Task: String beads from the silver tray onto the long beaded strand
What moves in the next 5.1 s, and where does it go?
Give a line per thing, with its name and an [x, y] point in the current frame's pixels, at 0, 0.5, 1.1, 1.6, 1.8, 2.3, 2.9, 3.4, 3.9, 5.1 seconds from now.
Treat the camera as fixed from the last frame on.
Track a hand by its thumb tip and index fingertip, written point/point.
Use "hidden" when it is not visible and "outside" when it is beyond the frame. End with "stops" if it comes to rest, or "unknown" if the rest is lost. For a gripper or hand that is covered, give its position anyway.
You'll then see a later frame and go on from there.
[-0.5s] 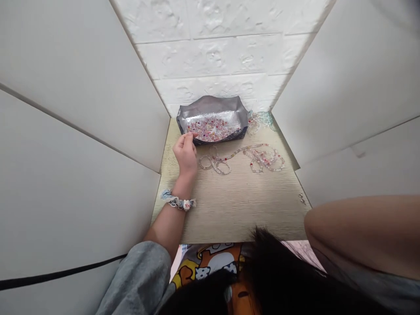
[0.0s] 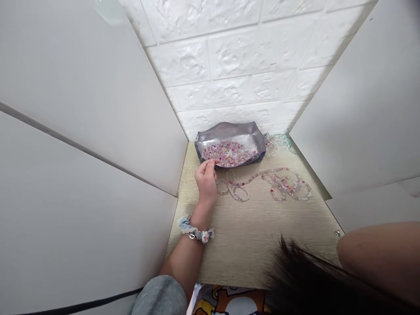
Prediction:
long beaded strand: [261, 178] [255, 177] [249, 179] [248, 179] [249, 179] [248, 179] [248, 179] [249, 179] [274, 178] [274, 179]
small bead: hidden hidden hidden hidden hidden hidden hidden [231, 139] [228, 158] [232, 160]
left hand: [213, 160]/[219, 162] [215, 159]/[219, 160] [219, 158]/[217, 153] [220, 157]/[219, 161] [222, 158]/[220, 161] [223, 158]/[222, 160] [223, 158]/[223, 158] [224, 159]/[224, 159] [227, 161]/[228, 161] [231, 166]/[233, 167]

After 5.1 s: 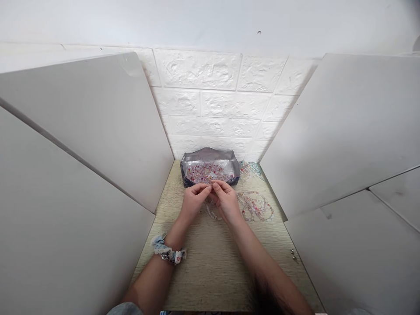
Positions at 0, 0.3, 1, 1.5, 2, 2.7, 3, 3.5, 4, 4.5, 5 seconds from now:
long beaded strand: [244, 203] [244, 204] [245, 206] [233, 204] [237, 203] [226, 202] [225, 203] [225, 202] [226, 202] [249, 205] [248, 204]
small bead: hidden hidden hidden hidden hidden hidden hidden hidden [218, 160] [210, 185] [211, 186]
left hand: [211, 188]/[213, 189] [212, 187]/[214, 190] [206, 186]/[211, 193] [211, 194]/[210, 200] [209, 199]/[213, 206] [205, 183]/[206, 189] [207, 184]/[209, 189] [209, 185]/[212, 189] [207, 187]/[206, 192] [209, 189]/[209, 194] [209, 190]/[210, 195]
right hand: [214, 184]/[213, 183] [214, 186]/[212, 184] [210, 194]/[204, 195] [267, 146]/[258, 151] unknown

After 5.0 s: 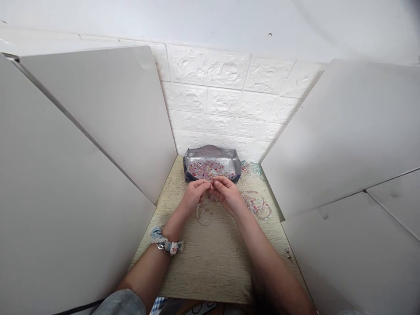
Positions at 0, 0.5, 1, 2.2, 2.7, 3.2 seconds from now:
long beaded strand: [247, 200] [247, 201] [247, 200] [247, 203] [227, 200] [232, 203]
right hand: [216, 183]/[215, 180] [215, 185]/[214, 181] [216, 184]/[216, 180] [213, 182]/[209, 184] [257, 138]/[249, 143] [404, 26]/[276, 90]

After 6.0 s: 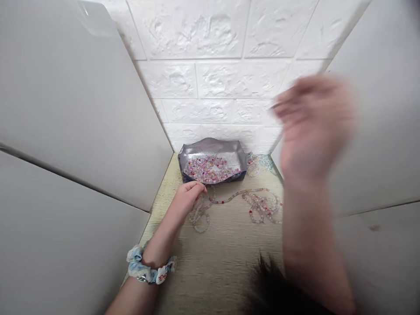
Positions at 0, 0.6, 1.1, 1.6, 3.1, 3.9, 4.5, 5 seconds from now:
long beaded strand: [238, 196] [225, 201] [225, 204] hidden [224, 205] stops
left hand: [203, 188]/[204, 195] [214, 197]/[217, 204] [204, 187]/[206, 193] unknown
right hand: [282, 107]/[268, 99] [220, 169]/[218, 171] [218, 168]/[215, 169] [204, 174]/[202, 176] [203, 180]/[202, 177] stops

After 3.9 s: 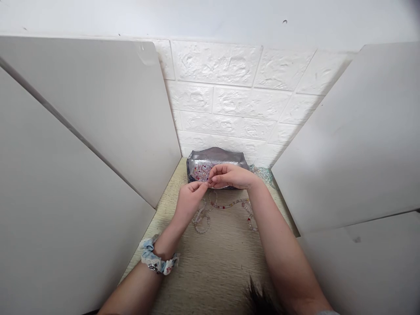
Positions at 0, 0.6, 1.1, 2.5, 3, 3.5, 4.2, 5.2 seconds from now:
long beaded strand: [228, 206] [228, 206] [228, 206] [228, 206] [235, 207] [241, 209] [234, 206] [226, 207]
left hand: [208, 183]/[212, 188] [208, 184]/[211, 189] [209, 184]/[210, 191] [207, 181]/[210, 188] [204, 178]/[214, 192] [217, 188]/[224, 204] [212, 185]/[217, 188] [206, 187]/[205, 193]
right hand: [212, 182]/[211, 179] [212, 182]/[210, 180] [211, 183]/[210, 181] [208, 182]/[212, 183] [267, 133]/[265, 137] unknown

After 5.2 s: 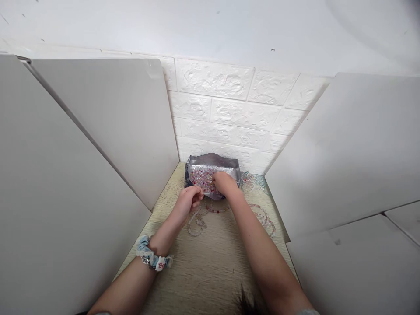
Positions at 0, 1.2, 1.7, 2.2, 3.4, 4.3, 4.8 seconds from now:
right hand: [217, 181]/[216, 183] [208, 184]/[207, 183] [206, 185]/[205, 184] [205, 186]/[204, 185] [209, 174]/[207, 177] [211, 181]/[208, 184] [205, 176]/[205, 180]

